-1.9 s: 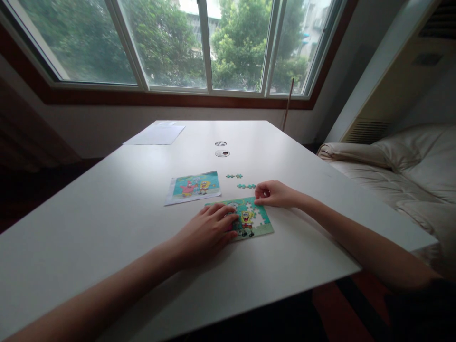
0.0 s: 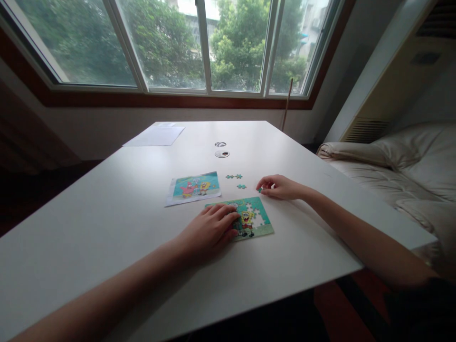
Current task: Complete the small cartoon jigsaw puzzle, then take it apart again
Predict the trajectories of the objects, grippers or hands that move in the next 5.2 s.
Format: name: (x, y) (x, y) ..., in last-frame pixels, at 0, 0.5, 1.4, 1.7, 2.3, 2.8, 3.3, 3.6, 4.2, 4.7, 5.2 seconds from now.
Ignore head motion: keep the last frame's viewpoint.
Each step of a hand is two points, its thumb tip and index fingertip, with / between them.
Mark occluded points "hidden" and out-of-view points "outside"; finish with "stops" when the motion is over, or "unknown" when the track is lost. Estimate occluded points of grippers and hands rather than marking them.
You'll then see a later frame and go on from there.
small green jigsaw piece: (259, 189) (260, 194) (263, 204) (259, 202) (254, 206) (252, 202) (241, 207) (239, 210) (251, 205) (260, 209) (258, 212)
left hand: (236, 231)/(243, 219) (236, 230)/(243, 219) (236, 231)/(242, 218) (236, 231)/(241, 218) (237, 230)/(243, 218) (236, 226)/(243, 218) (238, 210)/(236, 215) (237, 206)/(233, 213) (232, 209)/(231, 211) (227, 219)/(229, 218) (232, 230)/(241, 221)
right hand: (263, 193)/(258, 191) (265, 194)/(260, 193) (267, 202)/(260, 202) (263, 205)/(258, 204) (259, 209)/(254, 209) (255, 203)/(253, 202) (246, 212)/(244, 209) (249, 216)/(244, 205) (254, 214)/(251, 205) (266, 219)/(261, 210) (262, 215)/(259, 211)

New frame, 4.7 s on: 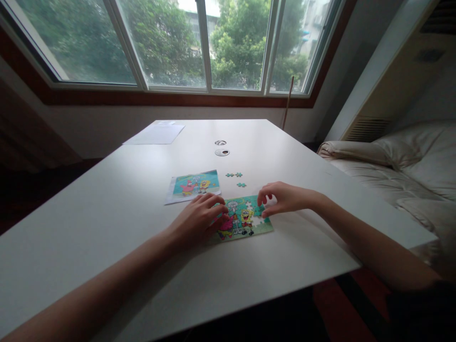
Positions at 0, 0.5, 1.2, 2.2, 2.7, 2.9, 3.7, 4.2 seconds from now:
small green jigsaw piece: (242, 184) (242, 184) (242, 184) (240, 184) (248, 184) (250, 194) (247, 201) (248, 203)
left hand: (227, 217)/(229, 215) (231, 228)/(240, 219) (232, 228)/(240, 219) (231, 226)/(239, 218) (232, 226)/(239, 219) (236, 229)/(245, 216) stops
right hand: (265, 217)/(261, 208) (262, 213)/(259, 209) (260, 211)/(262, 214) (241, 187)/(242, 184) (249, 188)/(243, 187) (253, 196)/(248, 193) (248, 203)/(246, 200) (247, 205)/(247, 198)

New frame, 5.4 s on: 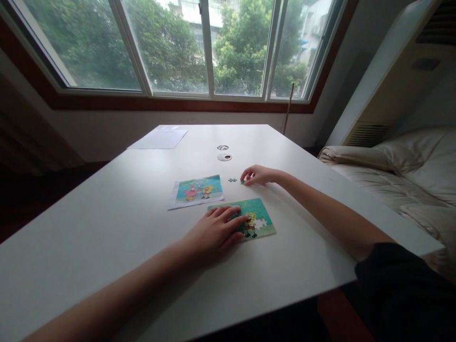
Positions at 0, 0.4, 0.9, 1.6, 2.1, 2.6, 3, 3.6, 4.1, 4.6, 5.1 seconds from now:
small green jigsaw piece: (242, 181) (243, 183) (245, 186) (258, 204) (263, 213) (259, 220) (261, 222) hidden hidden hidden hidden
small green jigsaw piece: (232, 180) (232, 180) (232, 180) (232, 180) (232, 180) (232, 180) (232, 180) (232, 180) (231, 180) (239, 186) (255, 216)
left hand: (241, 235)/(251, 219) (240, 233)/(250, 218) (240, 233)/(249, 217) (238, 234)/(248, 218) (241, 247)/(253, 231) stops
right hand: (246, 186)/(242, 182) (244, 185)/(244, 183) (248, 190)/(246, 186) (262, 207)/(260, 205) (265, 216)/(263, 213) (261, 222)/(260, 220) (260, 225)/(259, 211) (257, 190)/(255, 189) (232, 183)/(233, 178) (243, 190)/(244, 187) (262, 220)/(256, 217)

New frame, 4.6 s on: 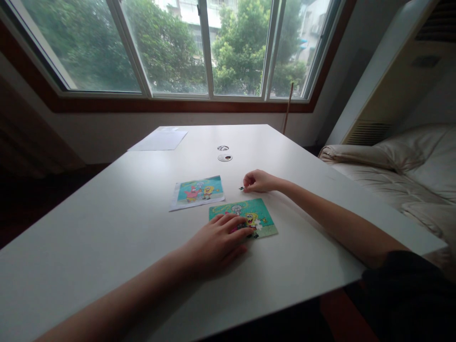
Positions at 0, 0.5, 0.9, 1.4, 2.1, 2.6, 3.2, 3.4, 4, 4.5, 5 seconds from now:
cartoon jigsaw puzzle board: (242, 219) (242, 219) (242, 219) (242, 219) (241, 223) (246, 224) (275, 208) (296, 197) (316, 194) stops
cartoon reference picture sheet: (198, 192) (198, 192) (198, 192) (198, 192) (198, 192) (198, 192) (198, 192) (198, 192) (198, 192) (192, 191) (209, 188)
small green jigsaw piece: (242, 188) (258, 219) (257, 220) (257, 223) hidden hidden hidden hidden hidden hidden hidden
left hand: (245, 249)/(257, 233) (246, 249)/(257, 232) (246, 248)/(258, 231) (248, 250)/(258, 233) (209, 241)/(212, 212) (218, 265)/(225, 233) (266, 255)/(269, 222) (293, 232)/(289, 209) (323, 226)/(314, 203) (223, 222)/(224, 206) (191, 219)/(192, 211)
right hand: (245, 192)/(246, 188) (265, 222)/(259, 219) (260, 221)/(253, 220) (258, 224)/(251, 212) (275, 236)/(258, 199) (280, 230)/(262, 200) (306, 212)/(293, 197) (323, 202)/(312, 189) (340, 197)/(329, 186) (336, 195)/(327, 187) (256, 214)/(242, 198)

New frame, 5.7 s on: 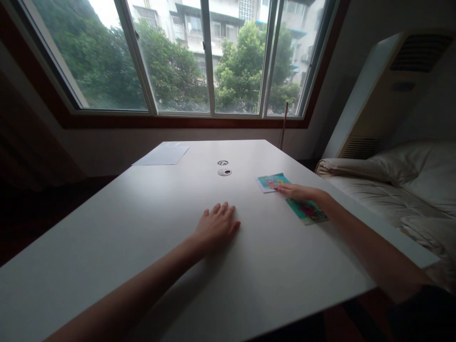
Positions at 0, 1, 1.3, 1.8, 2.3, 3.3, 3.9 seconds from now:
cartoon reference picture sheet: (274, 182) (294, 185) stops
right hand: (277, 190)/(271, 188) (250, 213)/(250, 197) (247, 218)/(250, 201) (247, 217)/(250, 201) unknown

